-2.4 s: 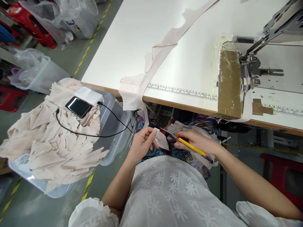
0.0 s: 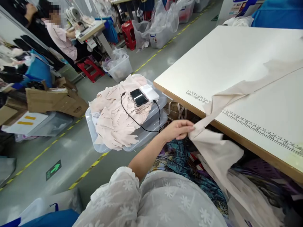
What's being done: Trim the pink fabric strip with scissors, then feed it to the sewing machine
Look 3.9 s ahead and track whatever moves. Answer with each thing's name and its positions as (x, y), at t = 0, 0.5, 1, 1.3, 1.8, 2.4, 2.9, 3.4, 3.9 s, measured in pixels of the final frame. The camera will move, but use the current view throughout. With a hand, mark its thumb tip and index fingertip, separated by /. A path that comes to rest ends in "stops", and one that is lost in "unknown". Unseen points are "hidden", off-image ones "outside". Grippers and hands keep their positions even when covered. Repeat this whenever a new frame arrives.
scissors with yellow and red handles: (241, 188) (237, 192) (225, 178) (223, 177) (220, 174) (255, 213) (246, 195) (237, 179) (229, 170)
long pale pink fabric strip: (232, 95) (258, 100) (261, 102) (262, 101) (273, 96) (269, 96) (253, 87) (231, 83) (226, 87)
left hand: (198, 129)/(195, 131) (205, 154)/(198, 156) (209, 156)/(201, 158) (208, 157)/(201, 159) (207, 157)/(200, 159) (223, 153)/(223, 155) (176, 147)/(177, 148) (209, 152)/(201, 153) (206, 152)/(199, 154)

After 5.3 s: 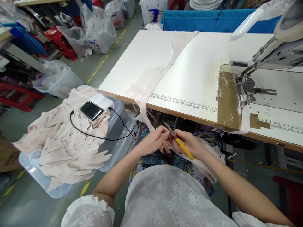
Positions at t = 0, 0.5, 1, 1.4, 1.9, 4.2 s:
scissors with yellow and red handles: (178, 141) (180, 143) (182, 146) (183, 147) (178, 144) hidden
long pale pink fabric strip: (151, 81) (157, 111) (169, 78) (167, 82) (167, 84) (139, 90)
left hand: (170, 129)/(168, 132) (162, 72)/(162, 72) (161, 137)/(159, 140) (161, 139)/(161, 142) (160, 138)/(161, 141) (133, 144)/(136, 145)

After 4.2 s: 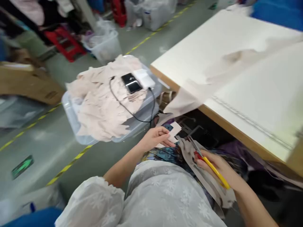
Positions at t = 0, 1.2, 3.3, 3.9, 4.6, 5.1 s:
scissors with yellow and red handles: hidden (215, 156) (254, 220) (211, 165) (206, 163) (211, 167)
long pale pink fabric strip: (211, 82) (235, 75) (243, 98) (246, 99) (252, 100) (258, 92)
left hand: (173, 136)/(169, 137) (207, 139)/(195, 141) (198, 146)/(191, 146) (200, 148)/(191, 150) (198, 146)/(191, 149) (192, 135)/(186, 131)

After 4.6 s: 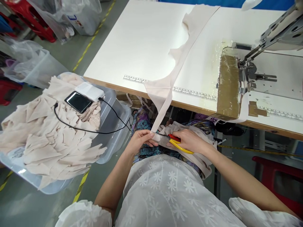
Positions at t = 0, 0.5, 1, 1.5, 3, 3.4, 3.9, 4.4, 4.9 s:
scissors with yellow and red handles: (174, 141) (177, 143) (196, 144) (185, 141) (176, 138) (188, 137) (209, 151) (228, 164) (179, 148)
long pale pink fabric strip: (173, 76) (177, 67) (172, 64) (150, 64) (149, 66) (153, 57) (148, 98) (172, 71) (172, 78)
left hand: (156, 134)/(156, 137) (151, 125)/(149, 123) (133, 121)/(134, 124) (161, 134)/(158, 137) (159, 132)/(158, 138) (162, 106)/(157, 105) (158, 62)/(153, 64) (156, 136)/(155, 139) (159, 140)/(158, 143)
right hand: (166, 143)/(178, 143) (167, 143)/(181, 144) (185, 145)/(197, 148) (174, 145)/(185, 147) (169, 140)/(182, 138) (177, 136)/(183, 138) unknown

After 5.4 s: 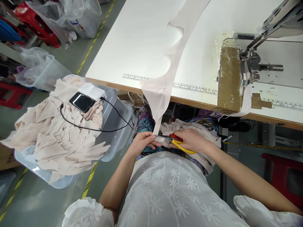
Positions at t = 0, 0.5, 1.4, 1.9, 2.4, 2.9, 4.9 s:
scissors with yellow and red handles: (175, 141) (175, 141) (192, 148) (187, 142) (182, 137) (180, 137) hidden
long pale pink fabric strip: (169, 74) (169, 75) (172, 65) (148, 59) (148, 64) (148, 65) (161, 78)
left hand: (159, 136)/(158, 139) (157, 136)/(157, 140) (166, 118)/(168, 121) (156, 130)/(153, 133) (162, 128)/(162, 132) (162, 127)/(161, 132) (160, 66)/(161, 74)
right hand: (168, 143)/(178, 142) (170, 142)/(178, 142) (179, 149)/(194, 150) (179, 144)/(189, 147) (173, 143)/(184, 142) (170, 140)/(181, 141) unknown

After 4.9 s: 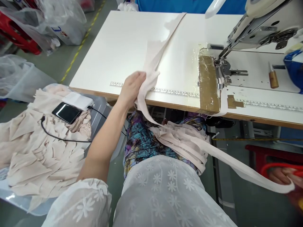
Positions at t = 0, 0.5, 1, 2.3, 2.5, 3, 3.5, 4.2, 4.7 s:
scissors with yellow and red handles: hidden (194, 150) (169, 142) (178, 146) (184, 144) (180, 142) (174, 140) (170, 140) (168, 140)
long pale pink fabric strip: (148, 85) (162, 76) (161, 78) (166, 71) (166, 69) (137, 72) (136, 72) (134, 74) (137, 73)
left hand: (145, 75)/(147, 82) (151, 136)/(150, 138) (152, 135)/(151, 139) (149, 115)/(146, 111) (145, 116)/(145, 119) (141, 135)/(145, 132) (155, 133)/(155, 137) (151, 132)/(152, 138) (152, 134)/(152, 139)

